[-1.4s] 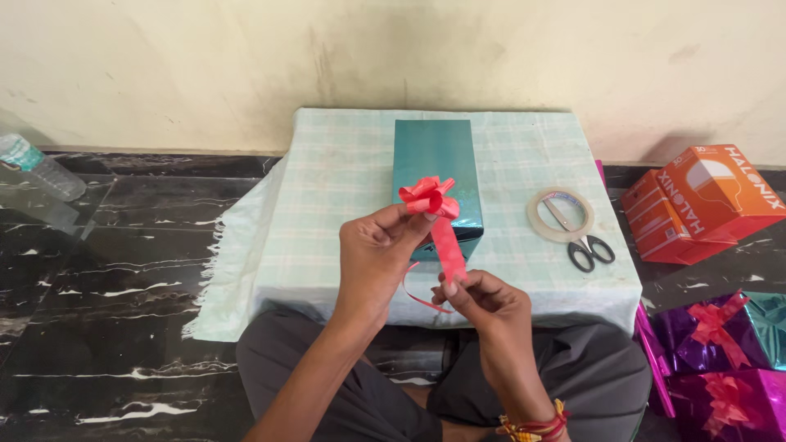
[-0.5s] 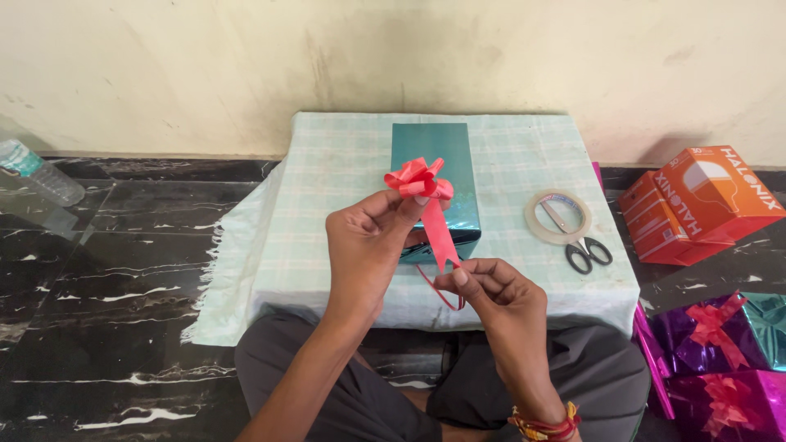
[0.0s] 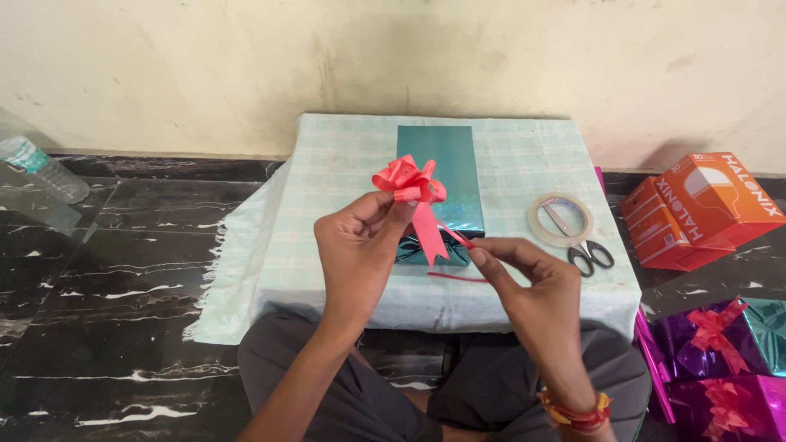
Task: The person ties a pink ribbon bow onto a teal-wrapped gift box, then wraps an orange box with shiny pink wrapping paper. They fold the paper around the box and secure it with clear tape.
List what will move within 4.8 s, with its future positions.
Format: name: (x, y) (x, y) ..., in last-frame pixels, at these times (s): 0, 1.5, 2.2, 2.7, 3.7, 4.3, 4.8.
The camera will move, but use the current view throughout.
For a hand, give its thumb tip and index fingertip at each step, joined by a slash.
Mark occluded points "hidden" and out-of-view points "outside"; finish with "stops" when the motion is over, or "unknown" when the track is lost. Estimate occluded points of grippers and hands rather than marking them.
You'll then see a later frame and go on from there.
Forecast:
pink ribbon bow: (410, 183) (422, 163) (413, 167) (412, 179) (444, 178) (467, 214) (461, 183)
left hand: (410, 196)/(421, 184) (421, 182)/(433, 165) (414, 185)/(423, 172) (415, 199)/(417, 185) (405, 201)/(438, 198) (422, 192)/(435, 222) (429, 194)/(429, 203)
right hand: (477, 257)/(474, 245) (452, 251)/(454, 247) (441, 203)/(432, 212) (451, 214)/(455, 220) (453, 205)/(445, 206) (506, 227)/(480, 220) (491, 193)/(480, 192)

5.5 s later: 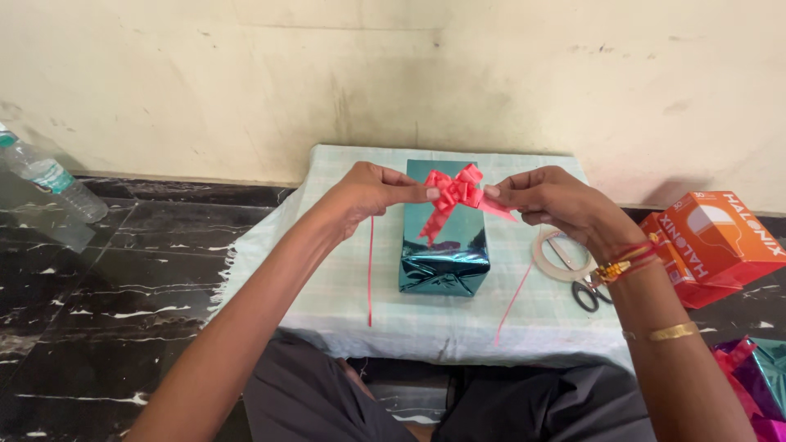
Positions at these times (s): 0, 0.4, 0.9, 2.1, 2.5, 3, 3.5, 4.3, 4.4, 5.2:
pink ribbon bow: (454, 189) (448, 178) (446, 172) (446, 178) (445, 181) (447, 182) (445, 183) (448, 185) (448, 187) (471, 234)
teal-wrapped gift box: (445, 226) (445, 226) (445, 226) (445, 226) (445, 226) (445, 226) (445, 226) (452, 229) (450, 231) (475, 189)
left hand: (434, 197)/(422, 200) (420, 175)/(413, 186) (418, 170)/(411, 183) (408, 178)/(402, 191) (406, 184)/(403, 197) (404, 191)/(409, 203) (408, 197)/(408, 211) (406, 198)/(411, 206) (407, 198)/(413, 207) (409, 197)/(408, 192)
right hand: (491, 198)/(494, 207) (483, 182)/(487, 195) (487, 178)/(490, 186) (490, 179)/(492, 193) (484, 182)/(505, 194) (494, 207)/(482, 200) (488, 205)/(485, 206) (492, 215)/(497, 220) (490, 216)/(494, 220) (520, 201)/(505, 150)

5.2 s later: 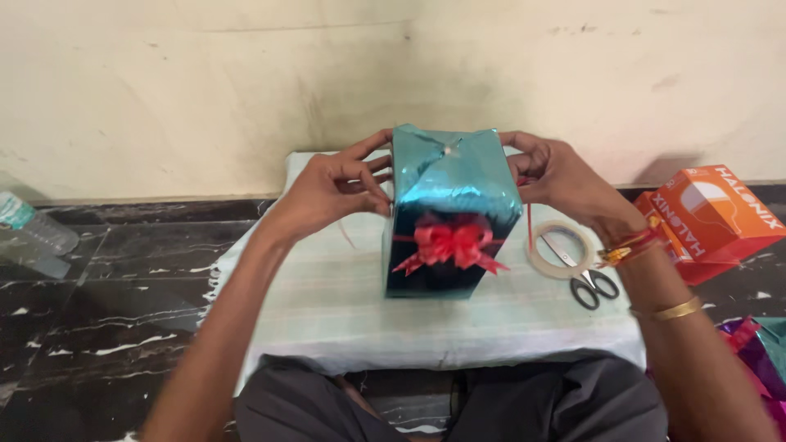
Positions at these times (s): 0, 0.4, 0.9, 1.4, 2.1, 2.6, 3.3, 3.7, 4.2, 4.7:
pink ribbon bow: (452, 242) (572, 164) (550, 190) (514, 149) (504, 228) (497, 281) (478, 265) (478, 246) (450, 211) (440, 213)
teal-wrapped gift box: (447, 209) (444, 209) (434, 244) (417, 248) (424, 280) (439, 285) (434, 285) (432, 282) (451, 277) (470, 277)
left hand: (383, 209)/(382, 205) (390, 248)/(393, 245) (394, 288)/(406, 281) (422, 295)/(413, 292) (515, 267)/(511, 272) (493, 265)/(492, 260) (461, 238)/(458, 229) (452, 226)/(450, 221) (443, 207)/(436, 209) (439, 204)/(436, 210)
right hand: (501, 203)/(481, 149) (518, 233)/(502, 217) (504, 259)/(483, 256) (489, 220)/(490, 217) (479, 221)/(459, 218) (481, 225)/(470, 228) (470, 236)/(471, 242) (463, 232)/(465, 221) (469, 213)/(454, 212) (476, 231)/(443, 206)

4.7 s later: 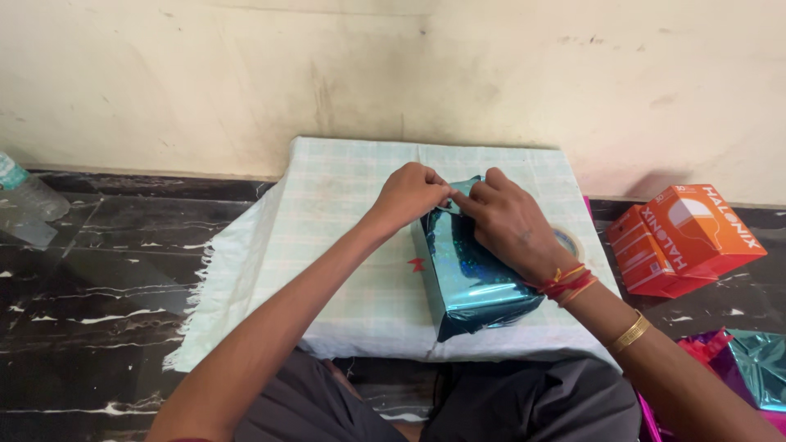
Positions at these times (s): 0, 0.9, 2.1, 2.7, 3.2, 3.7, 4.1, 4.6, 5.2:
pink ribbon bow: (447, 199) (455, 205) (440, 207) (462, 209) (468, 216) (469, 218) (469, 217) (467, 222) (467, 173)
teal-wrapped gift box: (473, 260) (450, 266) (447, 258) (454, 260) (460, 264) stops
left hand: (446, 190)/(442, 196) (453, 219)/(440, 196) (424, 204)/(423, 199) (445, 213)/(454, 211) (442, 213)/(453, 215) (440, 224)/(441, 224) (443, 228)/(446, 221) (460, 228)/(461, 214) (476, 184)/(459, 187)
right hand: (482, 218)/(451, 190) (470, 211)/(460, 215) (489, 224)/(465, 204) (499, 232)/(471, 212) (501, 234)/(472, 208) (507, 233)/(473, 210) (486, 213)/(497, 230) (467, 213)/(462, 216) (458, 211)/(459, 212)

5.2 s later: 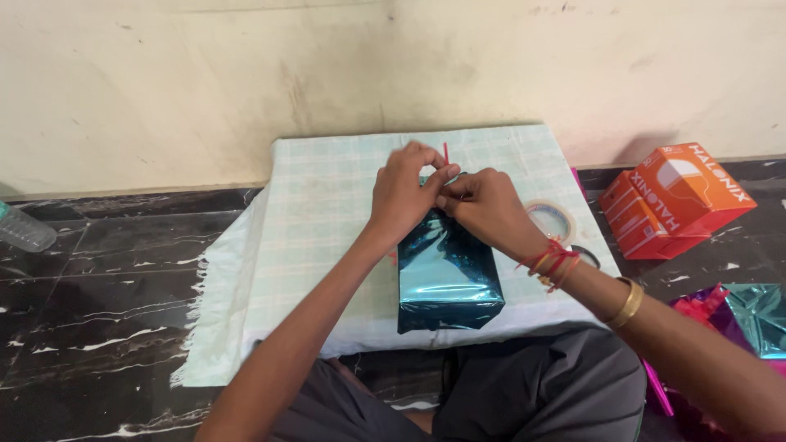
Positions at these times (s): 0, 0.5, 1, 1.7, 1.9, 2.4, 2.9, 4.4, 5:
pink ribbon bow: (446, 160) (442, 179) (435, 183) (435, 182) (434, 180) (437, 192) (439, 185) (424, 190) (420, 189)
left hand: (455, 171)/(440, 175) (427, 200)/(433, 184) (428, 202)/(425, 195) (425, 195)/(421, 197) (426, 192)/(420, 196) (424, 197)/(427, 185) (433, 203)/(427, 200) (427, 207)/(421, 212) (424, 207)/(420, 207)
right hand: (440, 199)/(442, 200) (442, 196)/(442, 192) (441, 199)/(443, 199) (440, 199)/(441, 204) (440, 194)/(441, 198) (438, 188)/(440, 191) (443, 194)/(444, 198) (435, 197)/(450, 168) (436, 200)/(432, 199)

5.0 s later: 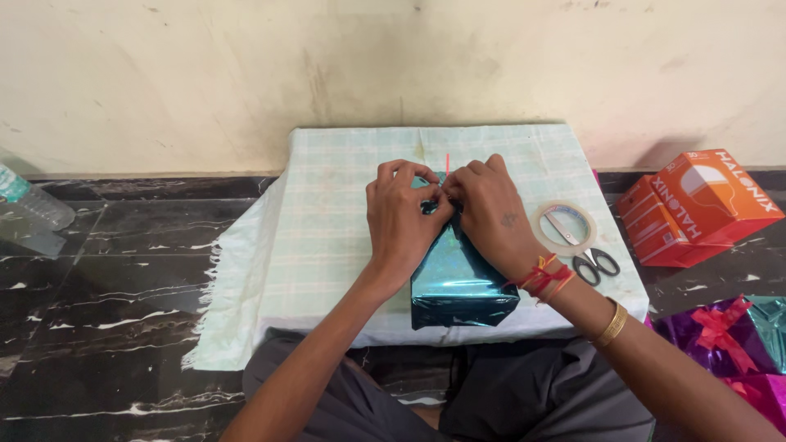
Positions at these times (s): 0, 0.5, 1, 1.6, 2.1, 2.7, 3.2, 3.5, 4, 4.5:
pink ribbon bow: (445, 184) (445, 185) (447, 193) (455, 194) (452, 195) (463, 203) (463, 203) (447, 196) (502, 155) (480, 139)
teal-wrapped gift box: (459, 254) (462, 255) (465, 253) (468, 253) (462, 254) (465, 253) (447, 244) (437, 241) (446, 203) (460, 187)
left hand: (445, 203)/(441, 203) (446, 202)/(440, 206) (449, 200)/(445, 197) (457, 202)/(454, 194) (433, 205)/(430, 210) (415, 204)/(397, 171) (478, 270)/(402, 228) (451, 273)/(372, 215) (351, 228)/(410, 218) (382, 214)/(391, 192)
right hand: (457, 195)/(453, 194) (455, 190)/(454, 185) (457, 191)/(462, 176) (459, 188)/(465, 177) (463, 187)/(490, 174) (500, 195)/(518, 163) (495, 268)/(486, 262) (455, 288)/(465, 255) (522, 243)/(491, 218) (499, 233)/(485, 193)

